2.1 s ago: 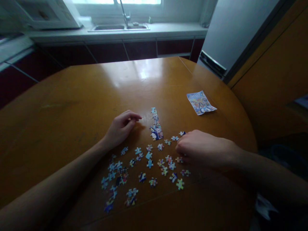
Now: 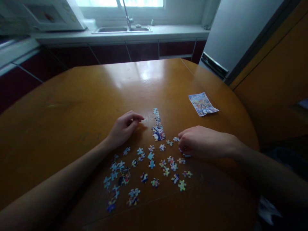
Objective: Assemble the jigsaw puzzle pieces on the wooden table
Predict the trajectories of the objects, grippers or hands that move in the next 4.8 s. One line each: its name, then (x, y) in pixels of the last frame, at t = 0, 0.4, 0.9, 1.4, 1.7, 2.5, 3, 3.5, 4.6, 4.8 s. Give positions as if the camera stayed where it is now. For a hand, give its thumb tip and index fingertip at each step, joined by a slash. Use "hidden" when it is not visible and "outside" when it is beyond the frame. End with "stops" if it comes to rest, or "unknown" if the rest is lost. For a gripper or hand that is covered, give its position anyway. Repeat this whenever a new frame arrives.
small multicolored jigsaw piece: (181, 160) (181, 160) (180, 160) (181, 153) (174, 129) (163, 124) (155, 122) stops
left hand: (139, 120)/(143, 121) (139, 120)/(143, 121) (139, 121)/(143, 122) (139, 121)/(143, 122) (139, 121)/(143, 122) (141, 123)/(147, 123) (145, 124)/(149, 124) (149, 128)/(155, 123) stops
right hand: (187, 152)/(189, 156) (186, 161)/(190, 163) (185, 161)/(188, 163) (187, 153)/(188, 154) (180, 130)/(180, 131) (165, 122)/(166, 122) (159, 119)/(157, 120) (162, 121)/(157, 124) stops

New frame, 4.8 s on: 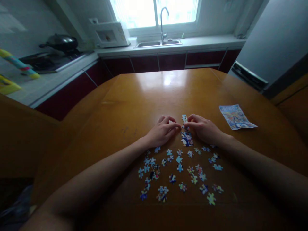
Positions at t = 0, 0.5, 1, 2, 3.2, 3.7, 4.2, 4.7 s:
left hand: (176, 130)/(182, 128) (175, 132)/(182, 129) (176, 132)/(181, 129) (171, 124)/(176, 122) (174, 127)/(177, 127) stops
right hand: (191, 127)/(183, 129) (192, 126)/(184, 128) (191, 126)/(184, 130) (195, 118)/(192, 119) (192, 119)/(189, 123) (194, 120)/(189, 123) (193, 126)/(185, 130) (195, 120)/(190, 124)

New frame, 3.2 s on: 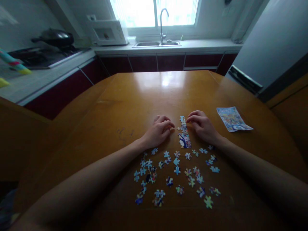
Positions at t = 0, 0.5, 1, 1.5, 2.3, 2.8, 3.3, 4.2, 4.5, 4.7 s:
right hand: (191, 121)/(187, 125) (192, 121)/(187, 124) (191, 128)/(183, 131) (193, 121)/(188, 125) (193, 122)/(188, 126) (193, 122)/(189, 125) (193, 122)/(189, 126) (193, 121)/(190, 124) stops

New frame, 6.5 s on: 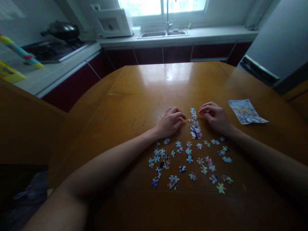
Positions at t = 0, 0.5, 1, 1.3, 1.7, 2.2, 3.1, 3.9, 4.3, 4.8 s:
small pinkish jigsaw piece: (189, 144) (189, 144) (189, 144) (189, 144) (189, 144) (189, 143) (197, 121) (192, 121) stops
left hand: (182, 120)/(186, 121) (181, 120)/(186, 121) (183, 120)/(185, 121) (183, 121)/(186, 121) (183, 120)/(185, 121) (183, 121)/(185, 121) (184, 121)/(187, 121) (184, 125)/(191, 123) stops
right hand: (203, 113)/(200, 115) (204, 113)/(200, 114) (203, 112)/(200, 113) (198, 124)/(196, 124) (190, 141)/(191, 141) (192, 144)/(192, 145) (197, 123)/(196, 122) (199, 120)/(193, 122) (200, 120)/(193, 122) (200, 121)/(192, 124)

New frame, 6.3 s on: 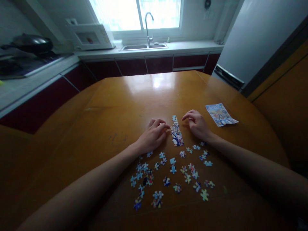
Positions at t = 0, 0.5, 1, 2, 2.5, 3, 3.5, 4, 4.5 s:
right hand: (189, 119)/(183, 122) (180, 119)/(175, 116) (180, 119)/(176, 117) (184, 120)/(179, 123) (184, 120)/(179, 123) (191, 124)/(185, 127) (199, 141)/(197, 150) stops

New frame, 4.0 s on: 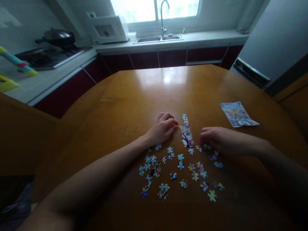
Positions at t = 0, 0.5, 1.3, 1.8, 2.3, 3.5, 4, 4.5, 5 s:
right hand: (208, 142)/(205, 150) (210, 142)/(207, 150) (204, 159)/(205, 164) (198, 161)/(198, 166) (195, 164)/(194, 168) (210, 131)/(209, 134) (207, 133)/(207, 137) (202, 129)/(199, 132) (224, 132)/(222, 132)

